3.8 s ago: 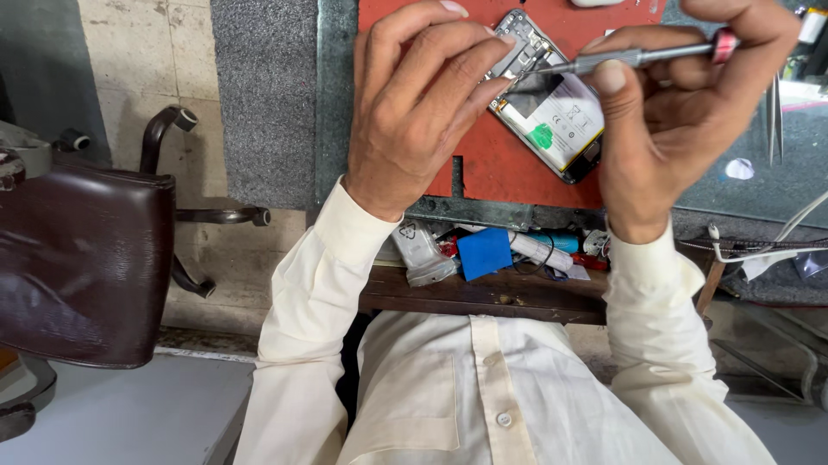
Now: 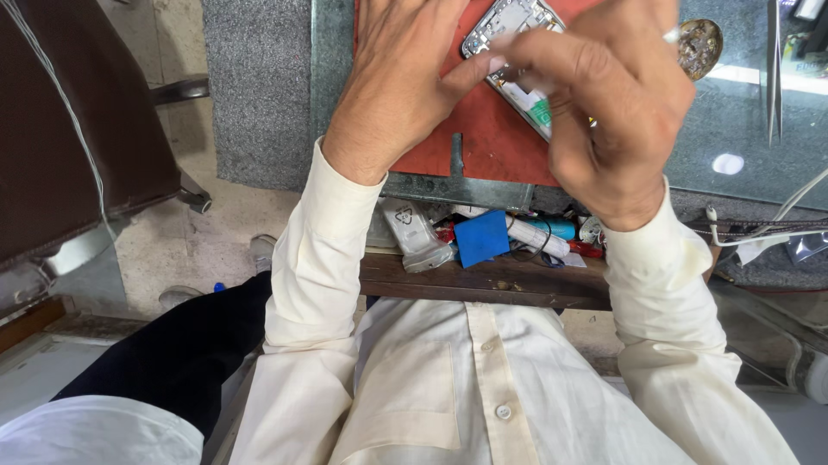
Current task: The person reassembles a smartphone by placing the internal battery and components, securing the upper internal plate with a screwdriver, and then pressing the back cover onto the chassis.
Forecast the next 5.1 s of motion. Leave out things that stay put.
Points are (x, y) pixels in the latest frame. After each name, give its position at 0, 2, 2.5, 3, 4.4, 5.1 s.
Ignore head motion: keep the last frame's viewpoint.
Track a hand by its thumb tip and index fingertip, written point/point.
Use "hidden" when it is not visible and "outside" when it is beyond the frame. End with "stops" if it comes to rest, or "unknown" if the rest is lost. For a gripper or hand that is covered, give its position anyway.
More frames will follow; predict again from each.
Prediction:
grey precision screwdriver with red cap: (538, 80) hidden hidden outside (524, 33) (534, 17)
left hand: (493, 64)/outside (487, 19)/outside (501, 10)/outside (499, 13)/outside outside/(391, 6) outside/(383, 42)

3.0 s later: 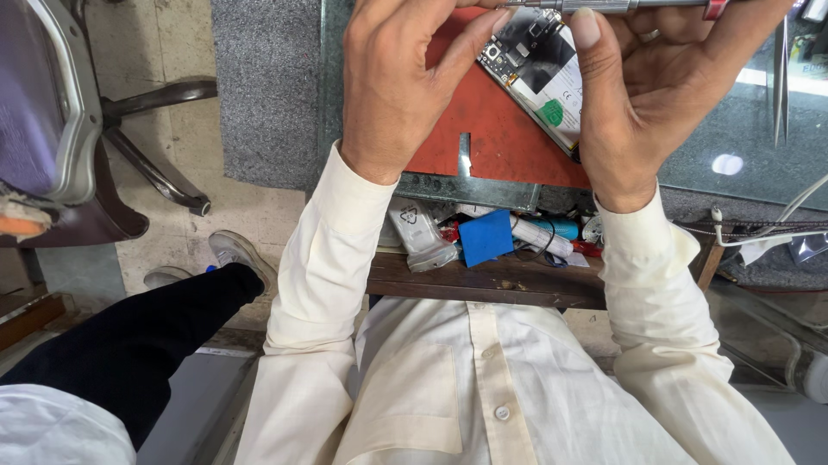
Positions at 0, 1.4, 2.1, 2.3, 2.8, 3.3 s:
grey precision screwdriver with red cap: (613, 4) (526, 39) (537, 24) (532, 24) hidden hidden
left hand: (501, 19)/outside outside/(392, 12) outside/(384, 48) outside/(382, 45) (423, 0)/(403, 18) outside/(416, 14)
right hand: (594, 37)/outside (565, 33)/outside (533, 47)/(567, 3) (533, 51)/(548, 12) (531, 45)/(530, 29) (491, 44)/(501, 20)

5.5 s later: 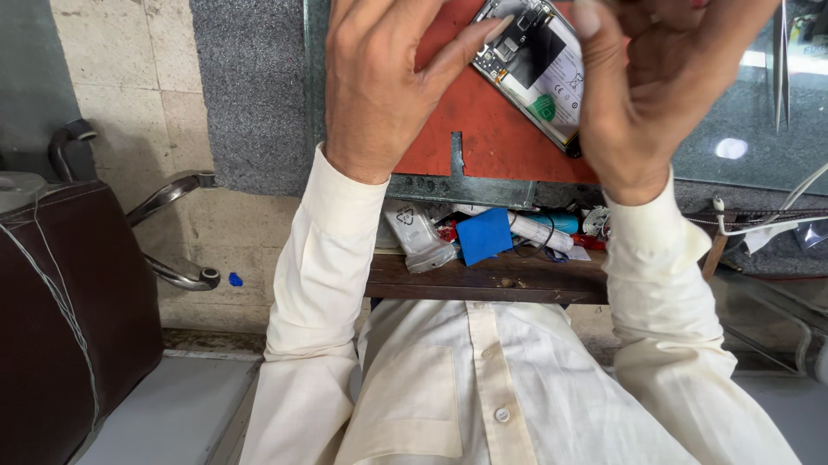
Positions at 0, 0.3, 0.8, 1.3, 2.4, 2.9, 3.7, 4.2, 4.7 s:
grey precision screwdriver with red cap: hidden (591, 7) (591, 15) (581, 21) hidden hidden hidden hidden hidden
left hand: (483, 29)/outside (482, 23)/outside (477, 19)/outside (485, 25)/(474, 10) outside outside outside (445, 0)/outside (452, 2)/(435, 1)
right hand: (592, 32)/outside (573, 45)/outside (573, 45)/(662, 9) (556, 35)/outside outside outside outside outside/(630, 14) outside/(625, 24)

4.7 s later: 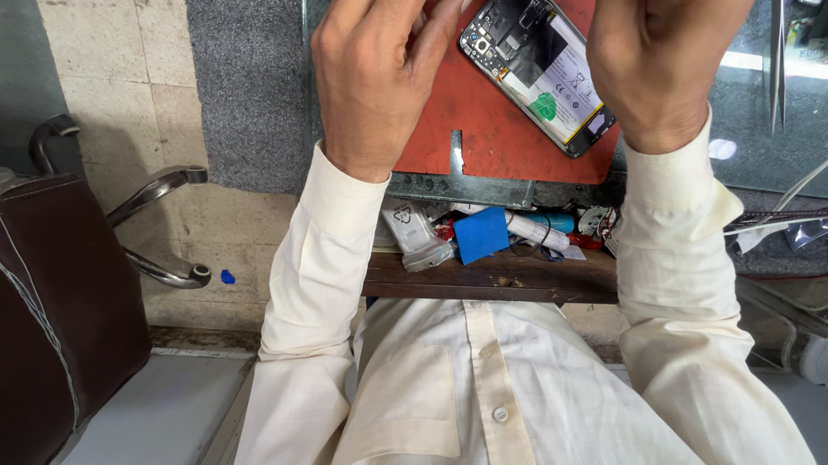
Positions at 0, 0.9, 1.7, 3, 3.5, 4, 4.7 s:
left hand: outside outside (487, 7)/(470, 0) (499, 35)/(431, 33) (468, 5)/(424, 23) (471, 6)/(437, 12) (467, 2)/(445, 2)
right hand: outside/(631, 18) outside/(643, 2) outside (620, 15)/outside (598, 30)/outside (589, 25)/(600, 6) (603, 11)/(611, 5)

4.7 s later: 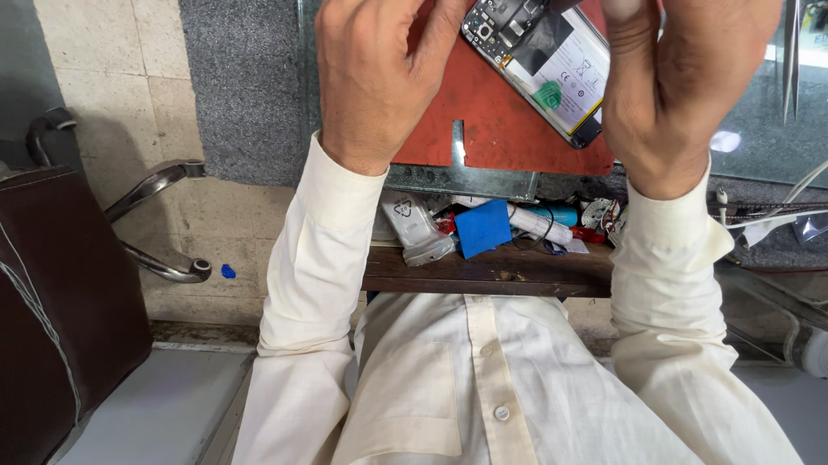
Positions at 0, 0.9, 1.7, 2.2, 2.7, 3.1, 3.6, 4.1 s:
left hand: outside outside/(451, 1) stops

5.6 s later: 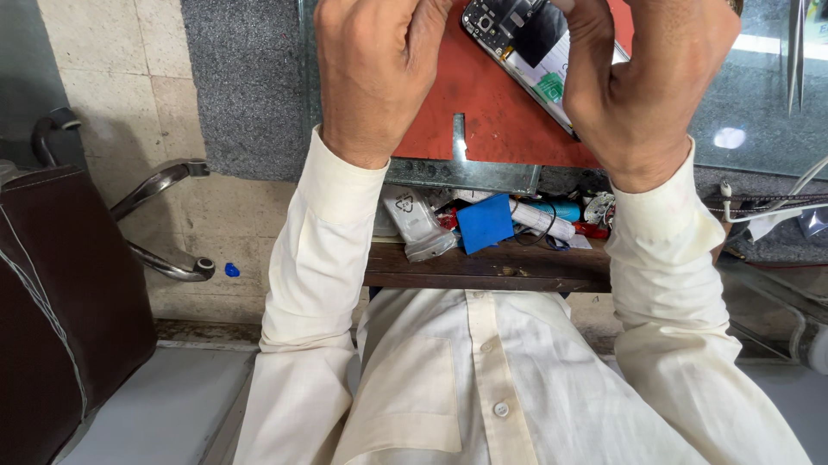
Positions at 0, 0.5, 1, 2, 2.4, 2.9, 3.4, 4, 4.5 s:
left hand: outside/(432, 7) outside/(429, 16) outside/(424, 6) outside/(415, 17) outside/(429, 7) outside/(418, 20) outside/(411, 32) outside (486, 7)/outside

